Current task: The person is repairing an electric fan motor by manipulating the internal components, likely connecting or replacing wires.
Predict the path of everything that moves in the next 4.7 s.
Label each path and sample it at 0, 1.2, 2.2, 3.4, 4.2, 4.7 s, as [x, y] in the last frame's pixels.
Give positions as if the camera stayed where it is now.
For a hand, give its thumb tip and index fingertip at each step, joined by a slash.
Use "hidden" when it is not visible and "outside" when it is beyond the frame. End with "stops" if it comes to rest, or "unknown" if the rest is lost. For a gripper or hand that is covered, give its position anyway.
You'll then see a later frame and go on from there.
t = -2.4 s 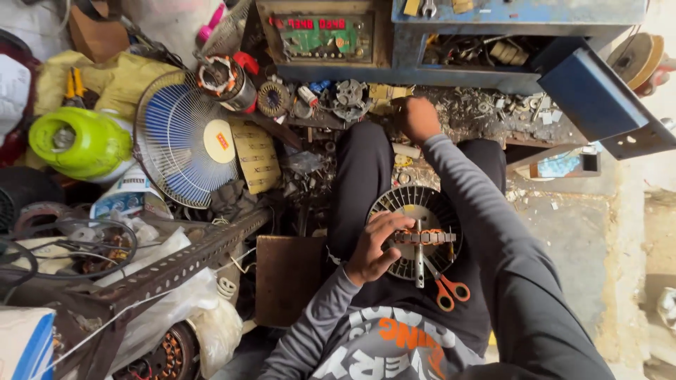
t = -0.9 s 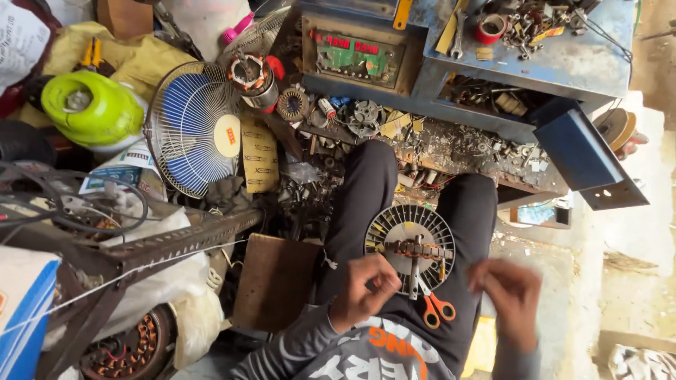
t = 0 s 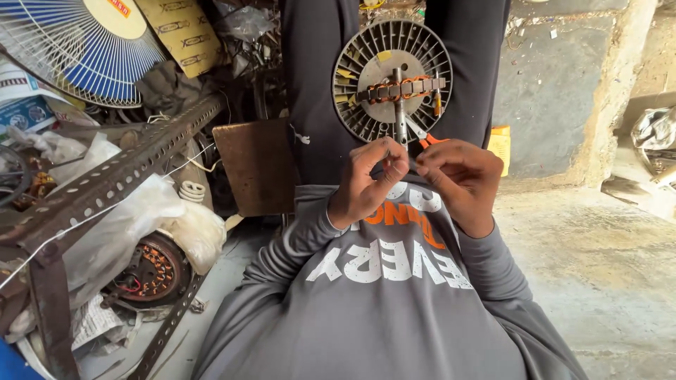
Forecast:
left hand: [405, 163]/[401, 169] [411, 174]/[407, 171] [414, 174]/[410, 173] [409, 168]/[403, 164] [412, 174]/[410, 172] [413, 180]/[409, 175]
right hand: [421, 167]/[425, 161] [424, 175]/[419, 168] [418, 173]/[419, 170] [415, 163]/[415, 160] [420, 176]/[416, 168] [416, 178]/[418, 173]

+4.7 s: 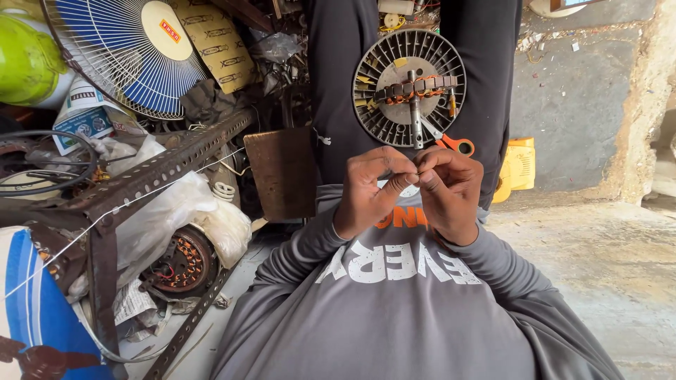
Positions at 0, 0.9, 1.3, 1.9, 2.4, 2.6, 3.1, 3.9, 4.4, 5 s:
left hand: [419, 174]/[415, 170] [407, 159]/[408, 147] [394, 108]/[387, 75] [396, 103]/[401, 84] [398, 103]/[403, 84] [399, 103]/[402, 84] [404, 100]/[404, 83] [400, 99]/[400, 83] [398, 101]/[401, 82] [407, 98]/[403, 75]
right hand: [422, 173]/[424, 169] [417, 158]/[423, 145] [431, 127]/[431, 125] [413, 101]/[416, 102] [416, 103]/[418, 103] [417, 104]/[417, 100] [416, 102]/[414, 95] [411, 97]/[405, 91] [414, 101]/[406, 92] [417, 101]/[435, 99]

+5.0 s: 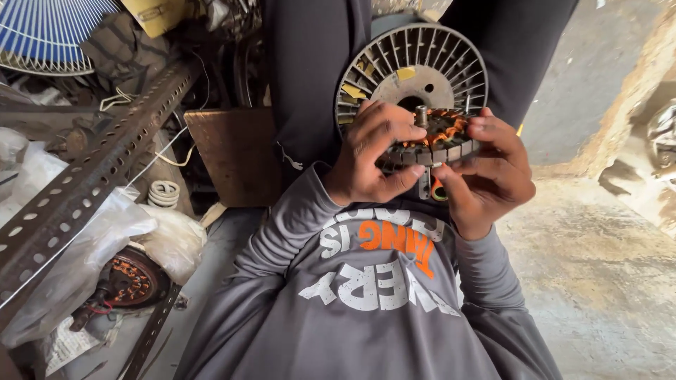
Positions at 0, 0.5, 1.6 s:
right hand: [431, 169]/[453, 167] [429, 165]/[450, 162] [448, 165]/[456, 171]

